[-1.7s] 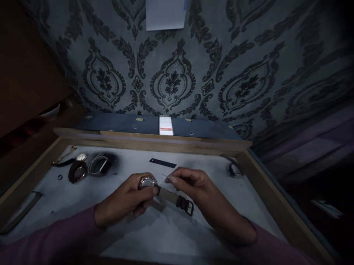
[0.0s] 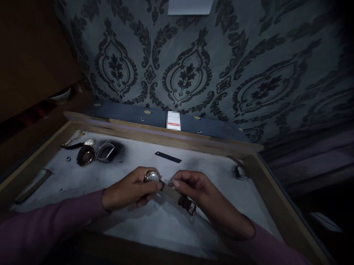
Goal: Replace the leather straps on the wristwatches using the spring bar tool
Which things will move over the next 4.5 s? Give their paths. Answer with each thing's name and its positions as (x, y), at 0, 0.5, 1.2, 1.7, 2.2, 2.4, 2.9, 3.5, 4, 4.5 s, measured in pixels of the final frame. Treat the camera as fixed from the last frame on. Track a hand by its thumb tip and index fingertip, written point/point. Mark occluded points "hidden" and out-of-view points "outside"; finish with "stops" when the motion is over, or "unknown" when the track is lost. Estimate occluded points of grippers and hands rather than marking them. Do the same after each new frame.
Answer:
round metal wristwatch with brown leather strap: (155, 178) (156, 176) (169, 176) (168, 177) (167, 177) (167, 177) (168, 177) stops
thin metal pin tool: (168, 180) (171, 179) (180, 181) (178, 181) (178, 181) (178, 182) (180, 181) (181, 182) stops
left hand: (167, 185)/(158, 191) (170, 184)/(160, 188) (182, 184)/(173, 186) (181, 184)/(172, 188) (179, 184)/(171, 188) (180, 185)/(172, 188) (183, 183)/(173, 187) stops
right hand: (168, 180)/(172, 189) (172, 179)/(176, 188) (185, 180)/(176, 187) (183, 182)/(174, 189) (182, 183)/(173, 190) (182, 183)/(173, 190) (184, 183)/(173, 190) (186, 182)/(176, 191) (187, 184)/(177, 194) (188, 184)/(178, 192)

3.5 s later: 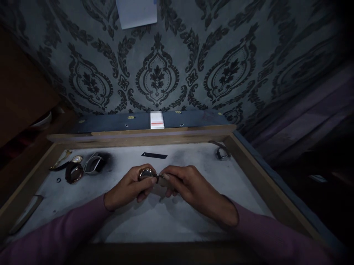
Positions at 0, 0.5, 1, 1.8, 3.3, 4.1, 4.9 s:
left hand: (159, 177)/(154, 183) (160, 178)/(154, 183) (160, 178)/(155, 183) (158, 178)/(155, 182) (160, 172)/(156, 176) stops
right hand: (162, 175)/(156, 185) (163, 177)/(157, 188) (163, 175)/(157, 185) (161, 178)/(157, 191) (162, 169)/(159, 175) stops

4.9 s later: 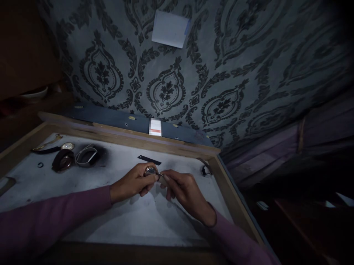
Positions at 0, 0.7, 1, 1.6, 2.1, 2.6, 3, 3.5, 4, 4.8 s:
right hand: (163, 175)/(156, 180) (162, 176)/(155, 184) (162, 177)/(156, 185) (162, 176)/(155, 181) (162, 176)/(155, 183) (161, 176)/(155, 184) (160, 178)/(158, 191) (160, 178)/(155, 188) stops

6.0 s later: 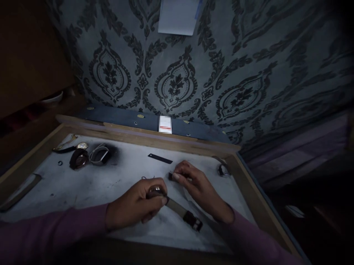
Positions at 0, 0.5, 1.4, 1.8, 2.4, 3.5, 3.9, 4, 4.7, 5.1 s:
round metal wristwatch with brown leather strap: (158, 192) (156, 210) (157, 210) (157, 209) (150, 184) (147, 179) (153, 178) (153, 178) (150, 181) (150, 182)
thin metal pin tool: (160, 178) (155, 180) (155, 172) (154, 172) (161, 181) (170, 172) (177, 170) (177, 172) (162, 187) (160, 187)
left hand: (170, 199)/(162, 203) (162, 220)/(156, 221) (164, 218)/(157, 220) (163, 218)/(156, 219) (161, 190)/(155, 194) (160, 184)/(153, 186) (166, 184)/(158, 185) (165, 184)/(158, 186) (161, 188)/(155, 189) (160, 190)/(154, 189)
right hand: (174, 172)/(175, 180) (159, 176)/(160, 182) (160, 172)/(158, 176) (160, 173)/(157, 177) (162, 179)/(159, 184) (172, 168)/(170, 174) (178, 172)/(173, 168) (176, 175)/(173, 170) (163, 185)/(162, 191) (161, 186)/(160, 192)

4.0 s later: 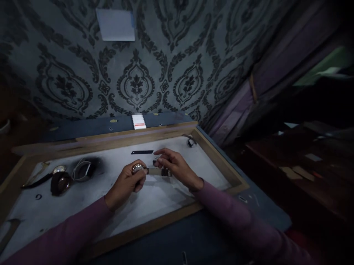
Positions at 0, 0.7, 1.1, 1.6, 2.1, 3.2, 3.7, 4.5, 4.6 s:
thin metal pin tool: (157, 157) (149, 172) (147, 173) (147, 173) (148, 174) (147, 173) (150, 171) (147, 173) (147, 173)
left hand: (150, 169)/(146, 173) (148, 173)/(144, 177) (148, 175)/(144, 177) (148, 174)/(144, 176) (148, 176)/(144, 178) (148, 174)/(145, 177) stops
right hand: (156, 159)/(154, 157) (148, 170)/(150, 176) (147, 172)/(149, 178) (148, 171)/(150, 179) (149, 172)/(148, 179) (149, 173)/(148, 180) (151, 169)/(151, 176) (150, 173)/(150, 179) (150, 174)/(149, 180)

